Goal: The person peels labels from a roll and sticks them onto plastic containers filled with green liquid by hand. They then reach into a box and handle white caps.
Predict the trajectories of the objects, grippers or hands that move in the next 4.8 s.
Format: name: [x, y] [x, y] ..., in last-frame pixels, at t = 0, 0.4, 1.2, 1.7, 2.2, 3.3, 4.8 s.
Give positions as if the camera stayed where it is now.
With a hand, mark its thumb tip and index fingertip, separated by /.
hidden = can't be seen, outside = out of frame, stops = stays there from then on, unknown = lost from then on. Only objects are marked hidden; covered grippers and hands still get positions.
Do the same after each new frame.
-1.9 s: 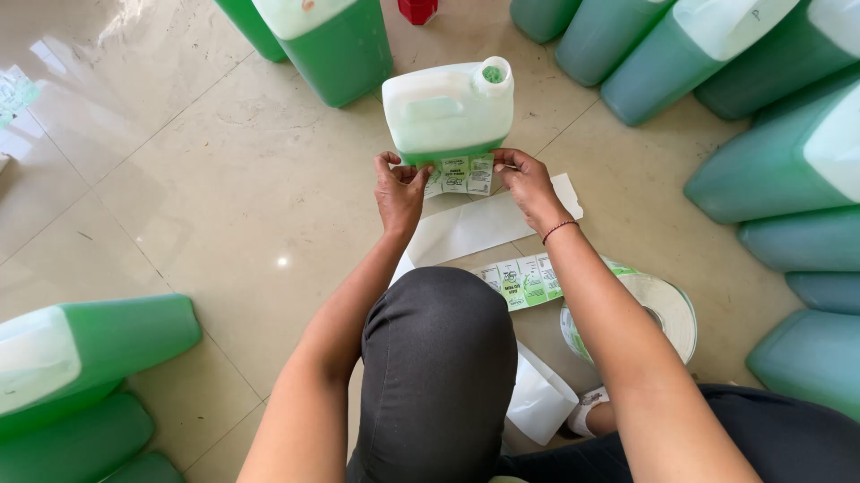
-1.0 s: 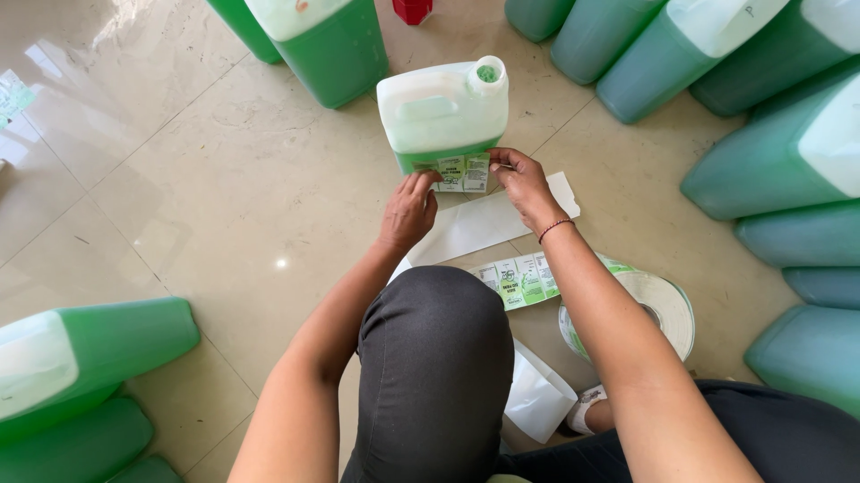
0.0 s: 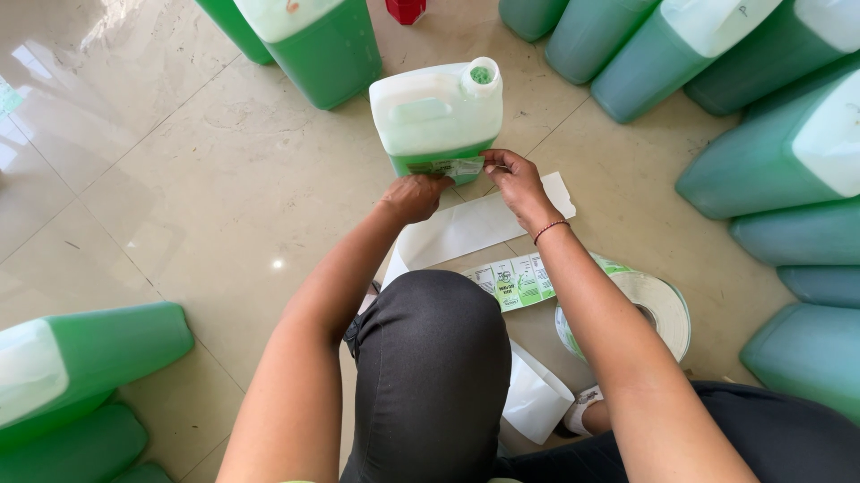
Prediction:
plastic jug of green liquid: [437, 118] [437, 118] [437, 118] [437, 118] [437, 118] [432, 136] [307, 178]
plastic jug of green liquid marked P: [672, 51] [672, 51] [672, 51] [672, 51] [672, 51] [672, 51] outside
green and white product label: [450, 169] [454, 167] [435, 172] [426, 173] [444, 176] [414, 185] [379, 214]
left hand: [433, 196]/[448, 184] [442, 196]/[451, 182] [466, 195]/[472, 183] [425, 211]/[437, 199] [410, 204]/[426, 195] [435, 125]/[423, 89] outside
right hand: [488, 169]/[480, 157] [488, 167]/[481, 157] [490, 166]/[484, 155] [453, 184]/[442, 180] [483, 174]/[469, 173] [421, 184]/[409, 183] [684, 49]/[708, 5]

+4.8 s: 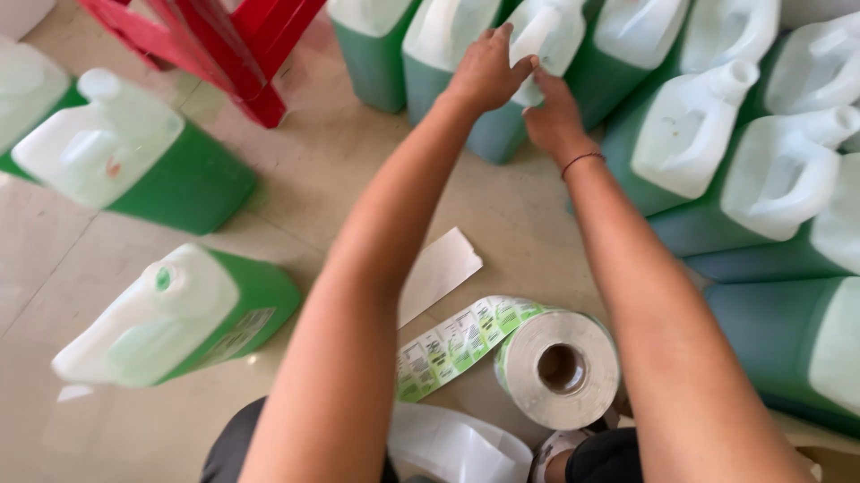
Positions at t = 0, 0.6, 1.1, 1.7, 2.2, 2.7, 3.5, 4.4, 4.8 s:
plastic jug of green liquid marked P: [527, 74] [511, 99] [361, 213] [309, 292] [320, 305] [314, 280] stops
label roll's strip with white backing: [443, 349] [443, 349] [443, 349] [436, 350] [438, 370] [394, 323] [429, 294] [380, 312] [349, 306]
left hand: [531, 62]/[503, 24] [491, 106]/[488, 71] [336, 203]/[335, 159] [296, 267]/[282, 224] [308, 302]/[312, 260] [338, 341]/[339, 308] [336, 311]/[371, 249] [248, 353]/[265, 322] [289, 323]/[315, 301]
right hand: [525, 110]/[531, 69] [512, 133]/[535, 100] [386, 215]/[407, 191] [390, 418]/[387, 380] [406, 422]/[406, 412] [331, 309]/[328, 296] [343, 320]/[347, 287] [387, 271]/[424, 271] [370, 379]/[364, 319]

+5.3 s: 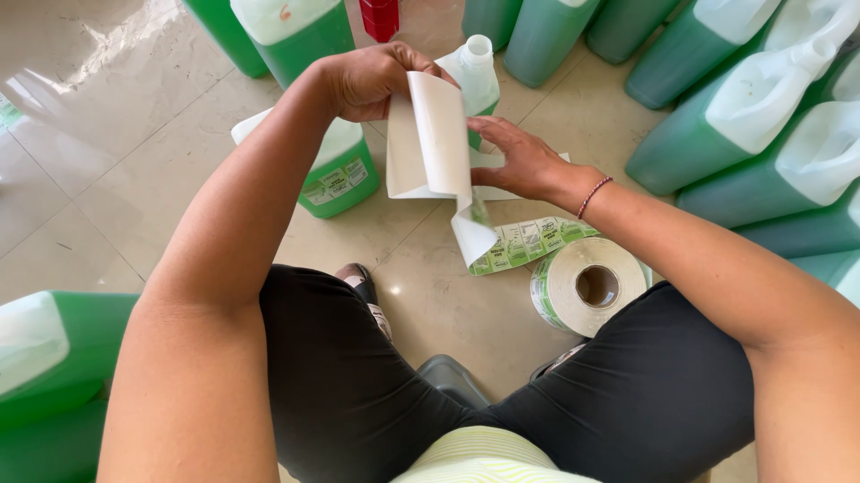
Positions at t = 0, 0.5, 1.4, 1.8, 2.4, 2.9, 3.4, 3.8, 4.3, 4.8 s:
green and white product label: [529, 192] [526, 170] [518, 180] [501, 173] [470, 192] [458, 194] [460, 169] [494, 100] [505, 112] [500, 150]
label roll's strip with white backing: [433, 148] [470, 149] [486, 181] [456, 173] [448, 185] [436, 189] [458, 225] [438, 328] [472, 307] [472, 307]
left hand: [434, 97]/[454, 95] [419, 131]/[437, 126] [468, 154]/[480, 147] [449, 135]/[475, 128] [457, 144]/[471, 143] [449, 143]/[468, 148] [425, 200]/[429, 201] [445, 304]/[452, 304] [516, 200]/[500, 163] [483, 158]/[478, 158]
right hand: [465, 181]/[463, 122] [503, 107]/[503, 111] [484, 115]/[487, 112] [485, 140]/[471, 115] [471, 157]/[461, 138] [461, 160]/[458, 145] [485, 123]/[489, 112] [547, 52]/[555, 58] [553, 70]/[553, 64] [545, 132]/[547, 127]

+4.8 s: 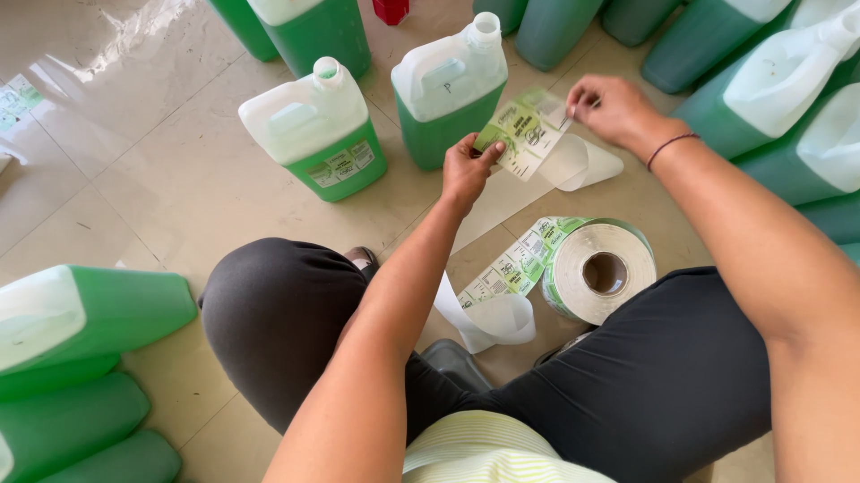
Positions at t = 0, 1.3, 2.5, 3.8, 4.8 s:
green and white product label: [523, 133] [480, 165] [472, 154] [475, 149] [476, 142]
left hand: [505, 142]/[499, 142] [455, 163]/[449, 164] [447, 156]/[442, 159] [449, 149]/[444, 156] [453, 161]/[453, 153]
right hand: [570, 113]/[572, 107] [511, 147]/[508, 140] [501, 138]/[502, 133] [503, 135]/[505, 132] [505, 131]/[503, 127]

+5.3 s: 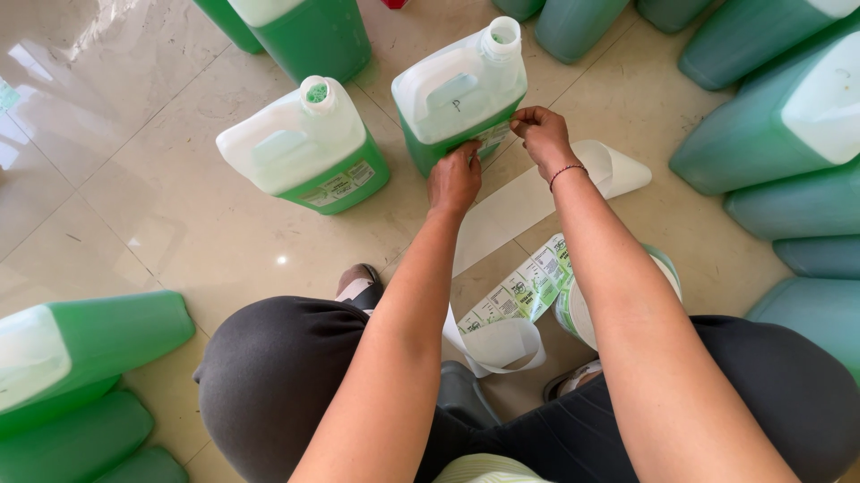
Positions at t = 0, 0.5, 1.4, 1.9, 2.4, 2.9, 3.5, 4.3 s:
plastic jug of green liquid marked P: [460, 94] [460, 94] [460, 94] [460, 94] [485, 91] [489, 103] [457, 128] [427, 135]
green and white product label: [489, 138] [492, 139] [484, 143] [480, 143] [495, 143] [484, 154] [458, 180] [437, 180]
left hand: [476, 158]/[478, 145] [480, 165]/[486, 138] [455, 171]/[464, 156] [422, 169]/[424, 160] [421, 89]/[414, 64] [487, 79]/[469, 56] [451, 114]/[442, 84] [419, 123]/[415, 91]
right hand: [513, 125]/[512, 122] [521, 122]/[521, 114] [520, 128]/[504, 131] [490, 155]/[478, 154] [457, 171]/[463, 176] [520, 137]/[522, 139] [501, 141]/[505, 114] [476, 160]/[481, 129]

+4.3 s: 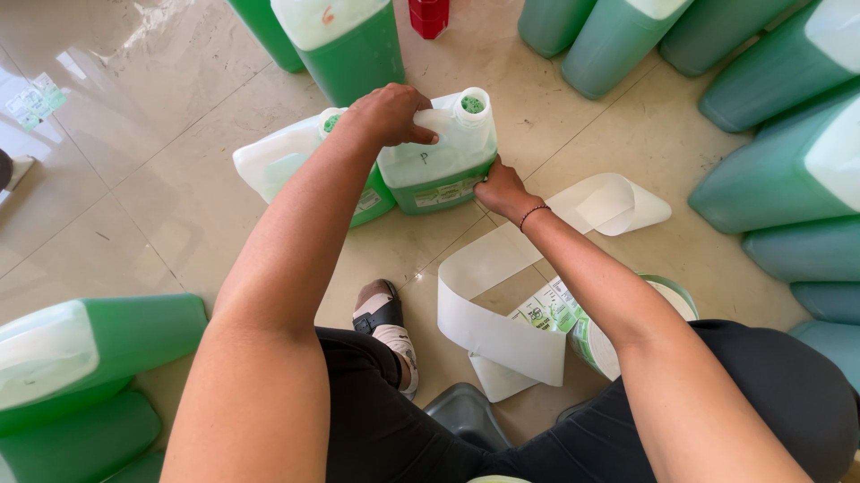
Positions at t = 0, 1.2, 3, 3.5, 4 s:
plastic jug of green liquid marked P: [439, 153] [388, 180] stops
green and white product label: [446, 193] [427, 219] stops
label roll's strip with white backing: [511, 329] [489, 318] [652, 157] [589, 181] [582, 180]
green and white product label: hidden hidden hidden [578, 88] [570, 103]
left hand: [432, 145]/[429, 116] [458, 167]/[479, 113] [629, 134]/[616, 146] [550, 48]/[549, 68] [548, 56]/[549, 75]
right hand: [481, 185]/[488, 158] [454, 305]/[463, 287] [820, 12]/[802, 10] [575, 78]/[584, 45] [567, 94]/[566, 75]

